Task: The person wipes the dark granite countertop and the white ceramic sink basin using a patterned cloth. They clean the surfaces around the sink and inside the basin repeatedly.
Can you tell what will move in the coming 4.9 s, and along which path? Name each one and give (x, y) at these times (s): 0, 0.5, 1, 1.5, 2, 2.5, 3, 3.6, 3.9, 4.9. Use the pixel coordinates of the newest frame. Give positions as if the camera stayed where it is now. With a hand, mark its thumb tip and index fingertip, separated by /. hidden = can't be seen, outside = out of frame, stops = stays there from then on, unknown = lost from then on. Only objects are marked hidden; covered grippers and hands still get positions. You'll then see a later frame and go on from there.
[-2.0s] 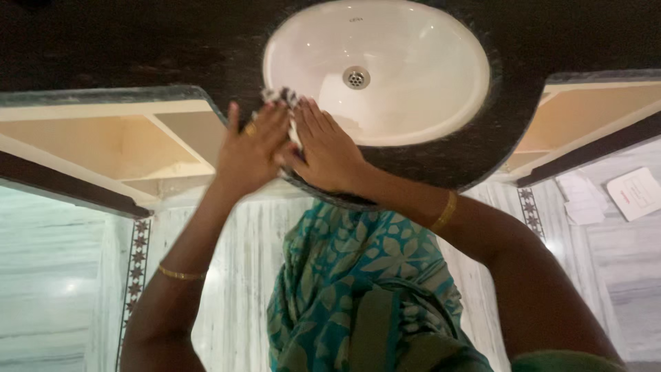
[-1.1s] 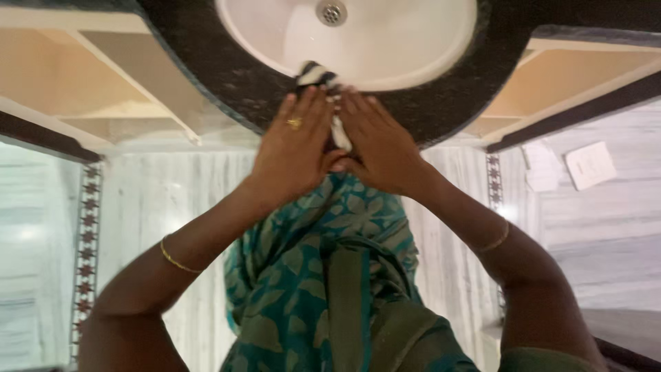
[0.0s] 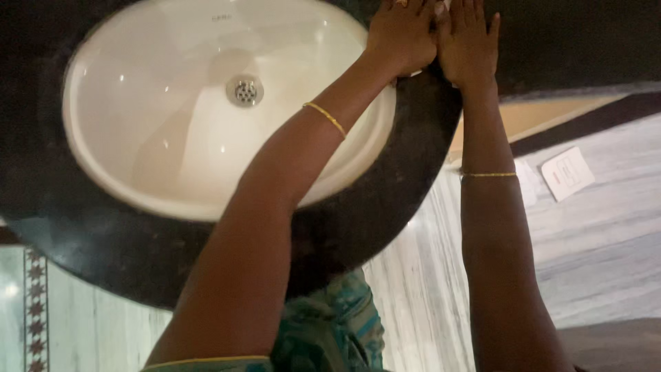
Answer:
black and white patterned cloth: (434, 16) outside (422, 34) (383, 135) (380, 141) (422, 55) outside (431, 21) (410, 80) (378, 122)
left hand: (440, 26)/outside (440, 9)/outside (431, 56)/(430, 17) (389, 172)/(390, 124) (389, 170)/(389, 127) (432, 74)/(432, 38) outside (435, 38)/(440, 6) (417, 101)/(419, 65) (393, 140)/(394, 100)
right hand: (441, 12)/outside (445, 4)/outside (434, 51)/(440, 22) (394, 152)/(402, 117) (392, 155)/(401, 122) (429, 67)/(438, 42) outside (439, 34)/(449, 10) (418, 92)/(428, 64) (389, 129)/(402, 95)

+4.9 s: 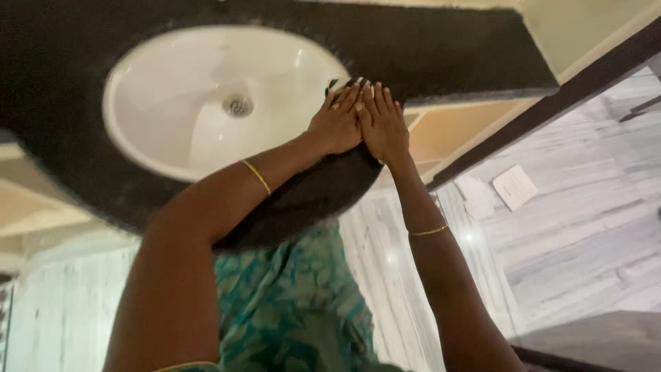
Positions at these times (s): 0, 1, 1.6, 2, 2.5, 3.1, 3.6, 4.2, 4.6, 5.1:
black and white patterned cloth: (353, 105) (380, 18) (371, 79) (351, 128) (349, 123) (377, 39) (386, 25) (367, 61) (355, 121) (315, 176)
left hand: (366, 116)/(363, 88) (391, 27)/(393, 6) (378, 94)/(381, 66) (358, 143)/(361, 112) (360, 152)/(366, 114) (390, 50)/(393, 26) (392, 34)/(396, 12) (382, 67)/(384, 45) (370, 141)/(370, 104) (329, 177)/(337, 141)
right hand: (362, 108)/(369, 85) (388, 28)/(395, 12) (380, 86)/(388, 69) (350, 140)/(365, 109) (360, 134)/(370, 109) (388, 48)/(396, 29) (390, 27)/(401, 12) (380, 66)/(390, 50) (359, 130)/(375, 99) (320, 189)/(340, 149)

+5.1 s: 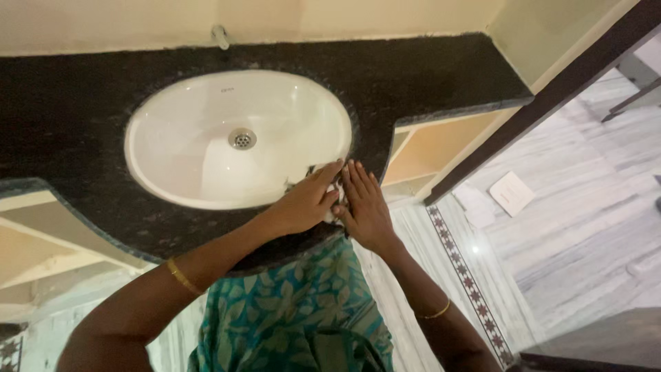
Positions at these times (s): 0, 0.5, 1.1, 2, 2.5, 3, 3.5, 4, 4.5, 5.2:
black and white patterned cloth: (325, 193) (314, 184) (197, 229) (99, 101) (220, 77) (331, 95) (339, 175) (215, 258) (203, 262) (347, 183)
left hand: (338, 193)/(342, 159) (158, 131)/(139, 107) (15, 160)/outside (29, 158)/outside (49, 153)/outside (77, 154)/(23, 135) (97, 166)/(40, 138) (94, 162)/(57, 151) (76, 159)/(62, 155) (65, 172)/(43, 153)
right hand: (331, 204)/(345, 166) (278, 205)/(266, 181) (154, 275)/(130, 246) (78, 99)/(77, 85) (206, 85)/(193, 61) (319, 93)/(323, 63) (328, 182)/(326, 165) (185, 303)/(183, 250) (179, 292)/(167, 261) (347, 181)/(352, 152)

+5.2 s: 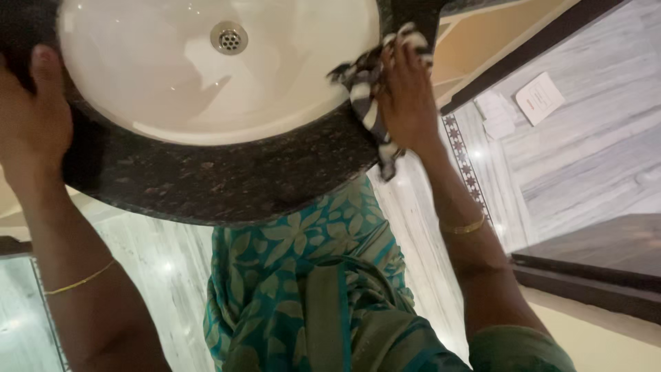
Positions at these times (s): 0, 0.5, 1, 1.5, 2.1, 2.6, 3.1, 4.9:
black and white patterned cloth: (382, 91) (384, 33) (347, 100) (351, 102) (398, 20) (322, 133) (185, 166) (91, 96)
left hand: (46, 67)/(9, 40) (70, 41)/(1, 5) (81, 46)/(21, 14) (77, 46)/(17, 14) (89, 49)/(29, 18) (86, 49)/(30, 18) (12, 47)/outside (116, 104)/(81, 71)
right hand: (383, 88)/(390, 51) (378, 19)/outside (362, 64)/(360, 34) (356, 90)/(357, 52) (386, 9)/outside (291, 152)/(292, 98) (142, 137)/(137, 100) (246, 36)/(250, 21)

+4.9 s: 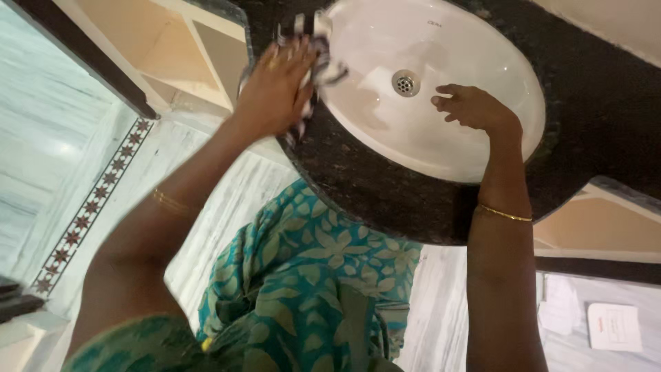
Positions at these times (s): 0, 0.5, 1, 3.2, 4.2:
black and white patterned cloth: (303, 68) (293, 41) (283, 13) outside outside
right hand: (434, 103)/(441, 92) (428, 105)/(437, 94) (427, 104)/(436, 94) (421, 108)/(428, 91) outside

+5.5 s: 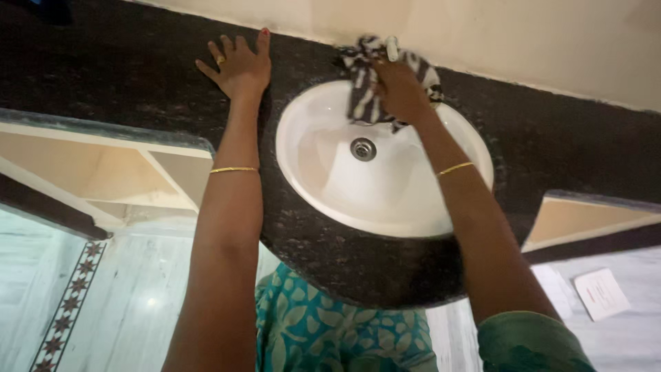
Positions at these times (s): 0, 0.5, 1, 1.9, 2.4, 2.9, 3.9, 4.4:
black and white patterned cloth: (386, 83) (528, 136) (499, 212) (498, 186) (508, 159) (437, 234) (254, 141) hidden
right hand: (375, 83)/(375, 62) (514, 138)/(522, 121) (495, 220)/(492, 196) (491, 172)/(494, 150) (487, 153)/(494, 129) (414, 226)/(428, 200) (428, 108)/(423, 108) (387, 149)/(393, 139)

